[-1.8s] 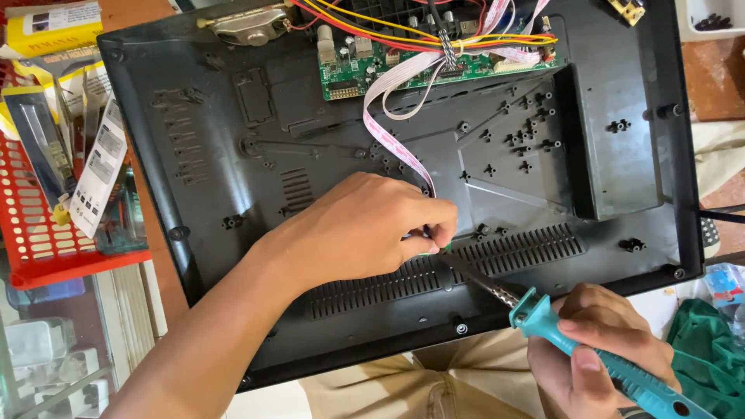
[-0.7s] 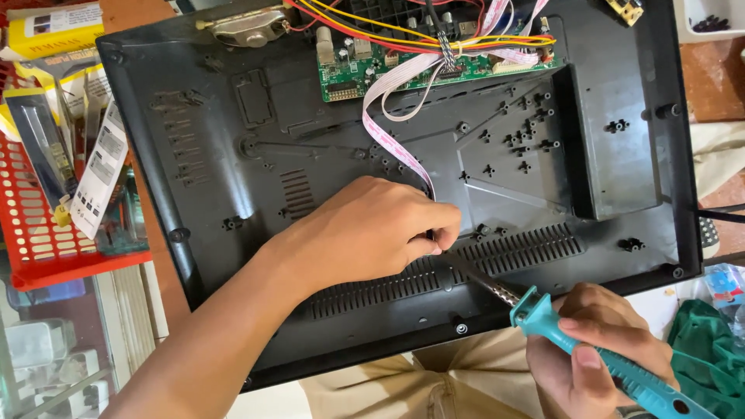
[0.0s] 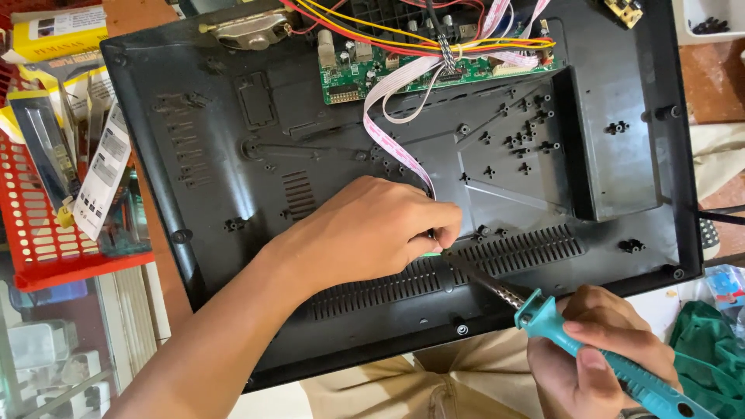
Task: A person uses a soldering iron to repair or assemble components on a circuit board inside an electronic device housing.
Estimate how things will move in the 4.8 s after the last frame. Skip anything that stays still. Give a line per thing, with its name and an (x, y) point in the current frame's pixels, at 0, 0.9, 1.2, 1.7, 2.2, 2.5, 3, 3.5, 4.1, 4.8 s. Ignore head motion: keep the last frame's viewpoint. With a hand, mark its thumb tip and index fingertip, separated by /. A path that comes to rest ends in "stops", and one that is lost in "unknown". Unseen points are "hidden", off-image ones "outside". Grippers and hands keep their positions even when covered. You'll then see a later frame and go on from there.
teal soldering iron: (567, 333) (571, 336) (568, 335) (571, 336) (578, 327) (574, 316) (587, 322) (613, 329) (608, 308) (590, 307)
long narrow green circuit board: (421, 254) (424, 254) (425, 253) (426, 253) (406, 251) (409, 253) (389, 228) (399, 169) (379, 228) (239, 191)
left hand: (426, 239)/(429, 248) (436, 243)/(435, 249) (437, 241)/(434, 248) (436, 238)/(435, 246) (375, 246)/(363, 260) (366, 244)/(361, 266) (363, 246)/(371, 227) (356, 186)/(375, 198) (348, 237)/(362, 230) (184, 175)/(248, 164)
right hand: (587, 340)/(567, 325) (590, 349)/(569, 330) (585, 338)/(567, 328) (592, 343)/(572, 328) (603, 328)/(582, 320) (603, 321)/(582, 317) (629, 330)/(613, 338) (628, 331)/(662, 333) (656, 311)/(647, 316) (617, 300)/(600, 294)

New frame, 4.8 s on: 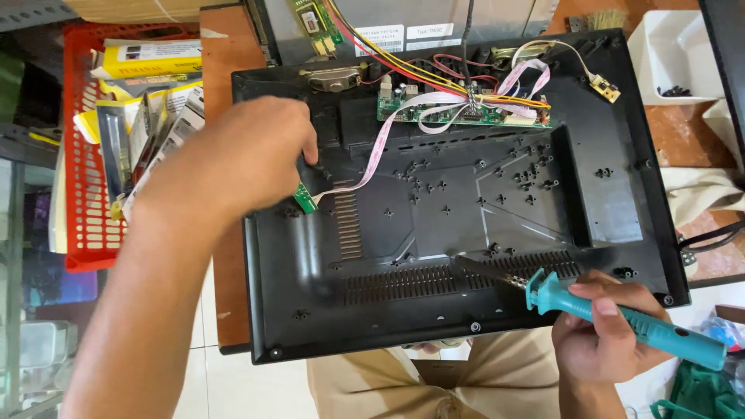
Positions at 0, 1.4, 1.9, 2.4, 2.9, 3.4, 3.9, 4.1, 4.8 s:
teal soldering iron: (579, 306) (719, 188) (706, 188) (720, 209) (596, 225) (576, 226) stops
small green and yellow circuit board: (604, 88) (596, 90) (590, 95) (533, 205) (461, 197) stops
left hand: (264, 169)/(308, 168) (559, 62)/(574, 80) (554, 61)/(568, 80) (495, 190)/(508, 188) (436, 185)/(459, 179) (445, 180)/(458, 173) (449, 180)/(459, 175) stops
right hand: (600, 299)/(587, 296) (735, 197)/(722, 184) (726, 201)/(711, 186) outside/(728, 205) (612, 227)/(588, 212) (598, 230)/(574, 216) (602, 239)/(576, 223) (611, 237)/(589, 220) (596, 237)/(576, 221)

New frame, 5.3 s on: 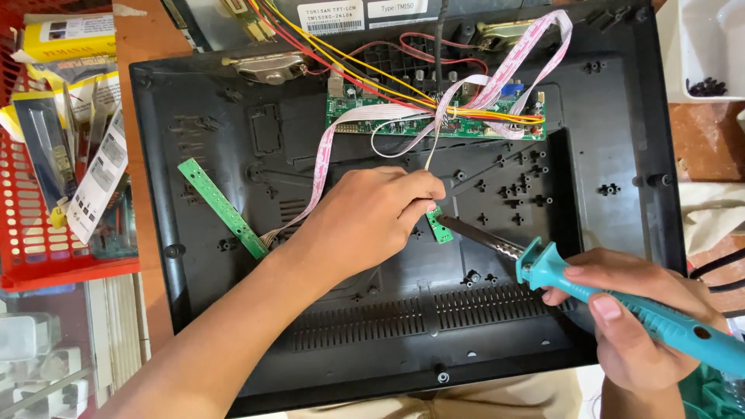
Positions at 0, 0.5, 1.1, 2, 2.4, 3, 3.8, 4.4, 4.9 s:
right hand: (597, 294)/(573, 267) (593, 296)/(570, 270) (593, 296)/(570, 271) (594, 301)/(568, 279) (590, 296)/(568, 278) (588, 294)/(567, 274) (605, 300)/(576, 287) stops

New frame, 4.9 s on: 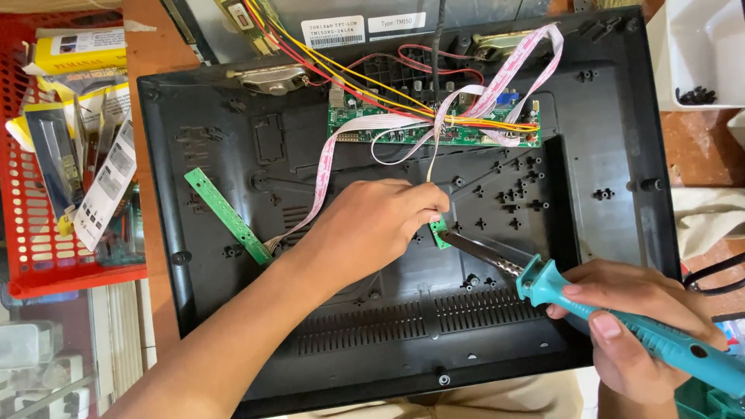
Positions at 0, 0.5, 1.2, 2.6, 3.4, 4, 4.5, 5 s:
left hand: (428, 215)/(441, 211) (430, 215)/(442, 212) (429, 220)/(442, 214) (408, 224)/(424, 228) (405, 224)/(420, 231) (411, 224)/(423, 231) (410, 234)/(438, 245) (411, 235)/(428, 244)

